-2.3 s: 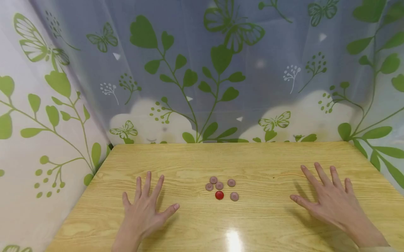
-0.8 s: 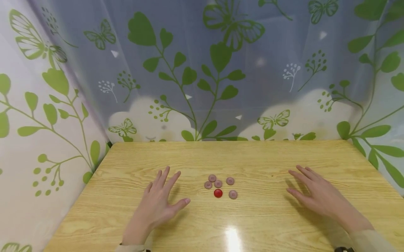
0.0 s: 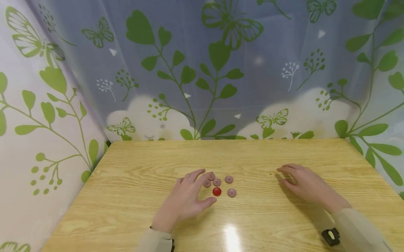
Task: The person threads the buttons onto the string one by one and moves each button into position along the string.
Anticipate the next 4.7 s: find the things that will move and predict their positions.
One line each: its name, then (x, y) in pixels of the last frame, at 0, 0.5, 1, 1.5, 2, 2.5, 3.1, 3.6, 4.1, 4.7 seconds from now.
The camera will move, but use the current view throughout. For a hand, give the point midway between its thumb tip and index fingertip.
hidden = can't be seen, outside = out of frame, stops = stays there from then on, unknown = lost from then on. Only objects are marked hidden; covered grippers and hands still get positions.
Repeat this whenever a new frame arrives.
pink round button: (232, 193) (232, 193) (232, 193) (232, 193) (232, 193) (232, 193) (231, 192) (228, 184) (229, 181) (230, 181)
thin yellow string: (276, 174) (276, 174) (274, 173) (275, 175) (277, 178) (276, 179) (274, 180) (271, 180) (268, 180) (263, 181)
left hand: (214, 183) (228, 187) (231, 188) (231, 188) (229, 189) (230, 188) (229, 186) (227, 183) stops
right hand: (275, 173) (272, 170) (271, 173) (271, 174) (274, 176) (273, 178) (271, 179) (269, 180) (266, 180) (261, 182)

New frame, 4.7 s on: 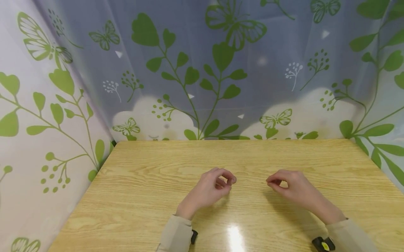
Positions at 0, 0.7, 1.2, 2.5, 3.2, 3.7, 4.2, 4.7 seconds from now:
pink round button: (233, 181) (233, 181) (235, 181) (239, 183) stops
thin yellow string: (266, 181) (258, 183) (252, 184) (245, 183) stops
left hand: (231, 181) (233, 180) (235, 180) (239, 181) (239, 182) (239, 182) (236, 181) (236, 180)
right hand: (264, 182) (258, 182) (253, 183) (246, 184) (244, 184) (243, 184) (241, 183) (239, 182)

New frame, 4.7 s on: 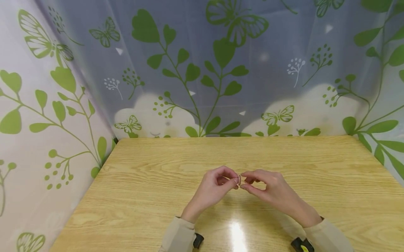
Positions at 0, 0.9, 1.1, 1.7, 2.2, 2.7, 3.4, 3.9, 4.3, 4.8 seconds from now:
pink round button: (239, 180) (239, 180) (239, 180) (240, 181) (241, 183) (242, 184) (245, 185) (247, 185) (249, 186) (252, 186)
left hand: (237, 177) (236, 177) (237, 177) (235, 177) (232, 178) (231, 179) (229, 178) stops
right hand: (240, 179) (238, 179) (238, 179) (239, 179) (239, 181) (240, 182) (242, 182) (245, 183) (246, 183) (250, 184)

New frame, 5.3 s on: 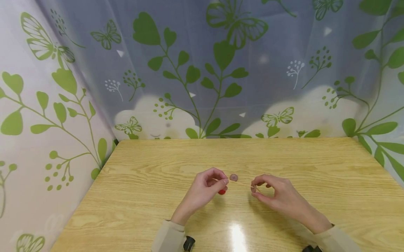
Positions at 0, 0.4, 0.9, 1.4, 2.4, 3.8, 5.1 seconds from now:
pink round button: (254, 189) (256, 189) (258, 190) (260, 191) (263, 193) (268, 196) (273, 197)
thin yellow string: (240, 184) (240, 184) (241, 184) (242, 185) (242, 186) (239, 186) (228, 184)
left hand: (226, 178) (225, 178) (225, 177) (224, 177) (223, 177) (219, 177) (212, 178)
right hand: (251, 187) (252, 188) (254, 189) (256, 190) (258, 192) (264, 195) (268, 196)

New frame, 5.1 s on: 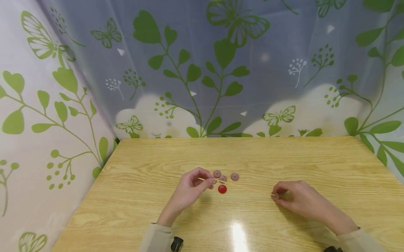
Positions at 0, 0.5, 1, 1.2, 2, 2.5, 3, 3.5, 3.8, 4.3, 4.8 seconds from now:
thin yellow string: (229, 183) (227, 184) (227, 184) (228, 184) (238, 183) (240, 184) (238, 184) stops
left hand: (212, 177) (213, 178) (216, 179) (218, 180) (227, 180) (230, 179) stops
right hand: (269, 196) (271, 195) (268, 193) (265, 189) (251, 183) (242, 183) (237, 184) stops

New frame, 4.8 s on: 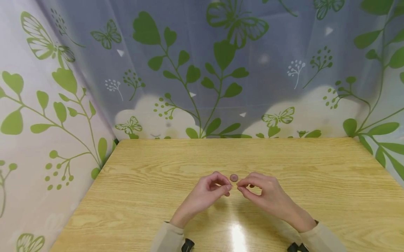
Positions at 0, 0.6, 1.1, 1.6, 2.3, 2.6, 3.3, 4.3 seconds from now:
red round button: (221, 190) (221, 190) (221, 190) (221, 190) (221, 190) (221, 190) (219, 189) (222, 181)
left hand: (230, 183) (223, 183) (223, 187) (223, 189) (222, 190) (222, 189) (221, 186) (223, 179)

